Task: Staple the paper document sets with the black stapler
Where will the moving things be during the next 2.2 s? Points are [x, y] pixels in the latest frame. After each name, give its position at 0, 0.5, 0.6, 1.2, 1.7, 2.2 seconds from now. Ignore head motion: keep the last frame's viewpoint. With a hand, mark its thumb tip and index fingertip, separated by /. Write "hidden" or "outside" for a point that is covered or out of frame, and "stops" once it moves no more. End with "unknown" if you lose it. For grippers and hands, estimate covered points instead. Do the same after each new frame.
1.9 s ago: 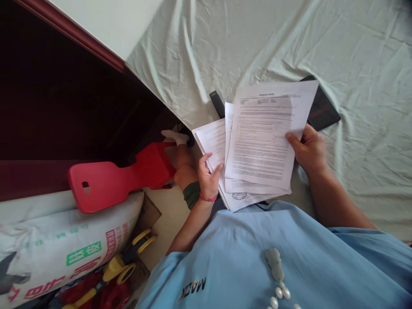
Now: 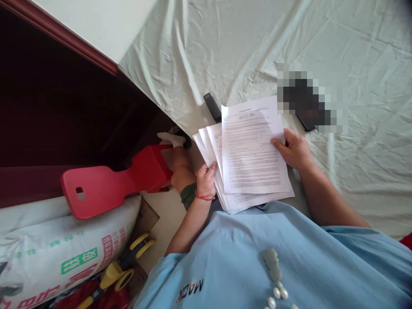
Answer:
right hand: [270, 140]/[285, 144] [271, 140]/[282, 146] [271, 140]/[281, 146] [283, 130]/[285, 129] [275, 136]/[279, 135] [276, 136]/[284, 136]

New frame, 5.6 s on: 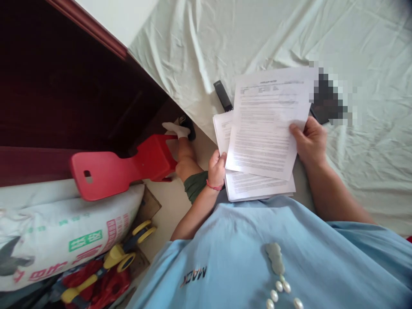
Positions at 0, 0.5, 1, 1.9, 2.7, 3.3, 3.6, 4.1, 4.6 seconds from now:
stack of white printed papers: [263, 137] [259, 147] [257, 150] [263, 56] [267, 135] [269, 158] [270, 158] stops
left hand: [228, 152]/[226, 157] [225, 152]/[227, 153] [224, 152]/[228, 157] [227, 124]/[216, 88] [233, 130]/[239, 125] [247, 137]/[250, 136] [249, 138]/[253, 136] [248, 131]/[252, 134] [249, 133]/[251, 136]
right hand: [288, 127]/[290, 130] [282, 129]/[294, 141] [275, 137]/[281, 146] [293, 120]/[289, 92] [281, 149]/[272, 140] [251, 114]/[246, 110] [245, 116]/[241, 119] [243, 119]/[231, 114] [235, 124]/[228, 126]

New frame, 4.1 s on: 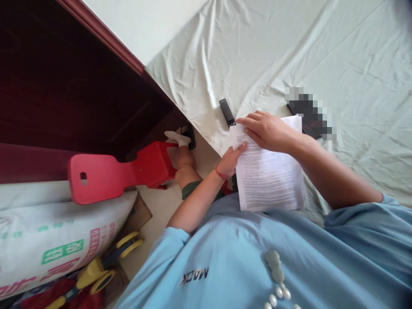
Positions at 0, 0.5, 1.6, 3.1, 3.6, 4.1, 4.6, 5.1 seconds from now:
stack of white printed papers: [268, 166] [268, 168] [266, 167] [264, 154] [263, 156] [261, 155] [258, 148] [256, 149]
left hand: [248, 141]/[251, 144] [249, 142]/[251, 146] [245, 139]/[248, 141] [234, 134]/[231, 135] [232, 138]/[232, 140] [230, 137]/[227, 144] [237, 144]/[237, 143] [238, 152]/[238, 153]
right hand: [245, 130]/[234, 125] [237, 133]/[230, 136] [231, 134]/[238, 139] [240, 125]/[225, 121] [246, 123]/[234, 113] [279, 143]/[278, 132] [277, 145]/[277, 150] [282, 137]/[284, 149]

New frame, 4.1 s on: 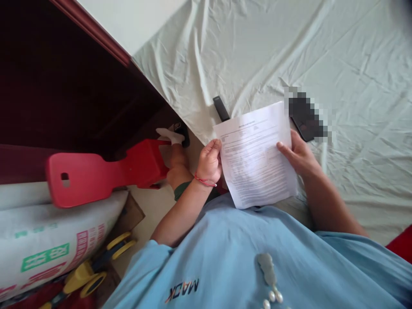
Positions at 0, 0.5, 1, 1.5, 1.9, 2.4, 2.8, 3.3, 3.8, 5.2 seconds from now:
stack of white printed papers: [256, 156] [253, 150] [251, 150] [250, 152] [251, 151] [249, 151] [249, 151] [249, 151] [249, 151] [251, 157]
left hand: [223, 137]/[221, 145] [231, 146]/[232, 144] [232, 153]/[232, 154] [231, 153]/[233, 153] [231, 154]/[234, 154] [230, 154]/[234, 154] [230, 154]/[233, 154] [230, 154]/[233, 154] [234, 158]/[233, 151] [233, 163]/[234, 170]
right hand: [274, 144]/[274, 132] [272, 146]/[272, 151] [277, 138]/[279, 149] [275, 139]/[279, 150] [276, 139]/[278, 150] stops

